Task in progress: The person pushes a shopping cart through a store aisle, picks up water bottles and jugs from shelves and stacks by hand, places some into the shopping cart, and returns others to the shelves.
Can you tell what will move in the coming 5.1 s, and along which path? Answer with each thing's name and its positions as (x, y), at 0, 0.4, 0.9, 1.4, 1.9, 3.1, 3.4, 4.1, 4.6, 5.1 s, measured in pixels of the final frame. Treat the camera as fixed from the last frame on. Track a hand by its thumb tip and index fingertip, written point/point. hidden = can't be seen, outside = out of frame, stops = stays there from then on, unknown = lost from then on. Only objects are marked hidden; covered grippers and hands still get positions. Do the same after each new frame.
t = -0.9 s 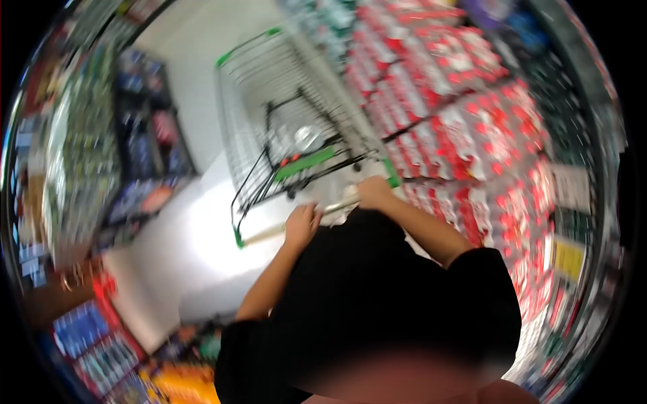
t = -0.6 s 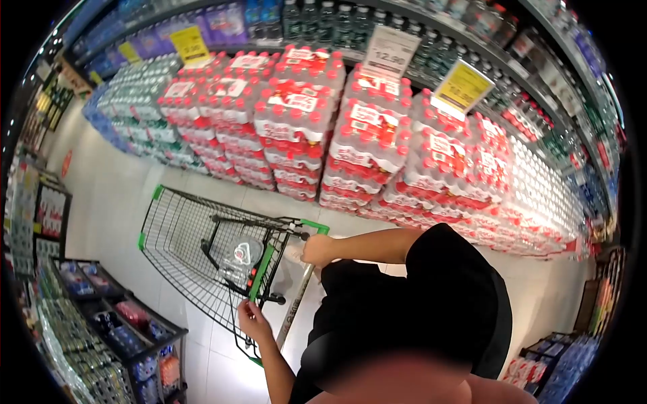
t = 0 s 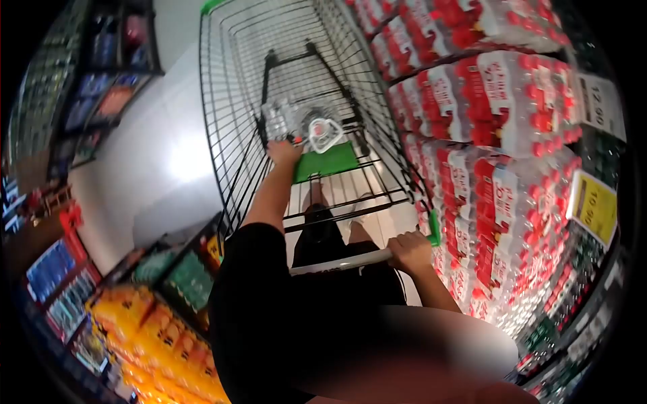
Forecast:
wire shopping cart with green trim: (298, 126) (317, 161) (318, 164) (300, 120) (315, 76) stops
small clear water bottle with orange-red cap: (274, 121) (284, 145) (275, 131) (263, 143) (400, 317) (575, 333) hidden hidden hidden hidden
small clear water bottle with orange-red cap: (290, 119) (299, 140) (304, 127) (282, 163) (476, 278) (554, 330) hidden hidden hidden hidden
large clear water jug with white handle: (320, 128) (320, 128) (320, 128) (320, 128) (320, 128) (320, 128) (320, 128) (320, 128) (320, 128) (328, 100)
left hand: (302, 147)/(285, 146) (311, 159)/(300, 158) (304, 150)/(294, 149) (262, 172)/(260, 156) outside (564, 344)/(585, 332) unknown
right hand: (392, 255)/(395, 250) (404, 273)/(407, 271) (405, 259)/(411, 268) (404, 254)/(406, 249) (400, 328)/(492, 353) (548, 342)/(565, 318) unknown

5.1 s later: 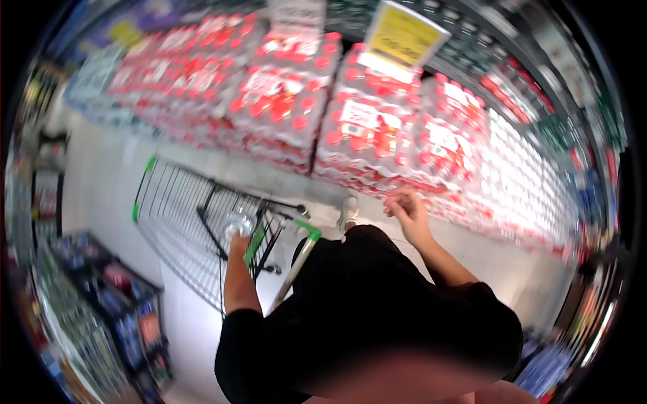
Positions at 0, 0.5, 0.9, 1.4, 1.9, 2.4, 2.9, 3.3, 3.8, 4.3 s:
large clear water jug with white handle: (239, 225) (250, 236) (270, 246) (326, 272) (371, 292) (561, 336) (575, 284) (594, 228) (591, 186) (579, 166)
left hand: (249, 235)/(242, 235) (255, 240)/(251, 240) (275, 255)/(267, 252) (330, 266)/(324, 268) (365, 283)/(359, 284) (581, 335)/(577, 343) (585, 299)/(586, 296) (601, 244)/(603, 241) (599, 200)/(599, 195) (585, 173)/(587, 169)
right hand: (392, 205)/(393, 193) (417, 267)/(418, 261) (459, 293)/(458, 290) (482, 322)/(481, 321) (488, 333)/(487, 332) (529, 331)/(546, 312) (559, 276)/(565, 280) (581, 220)/(584, 225) (576, 182)/(583, 181) (569, 172)/(572, 166)

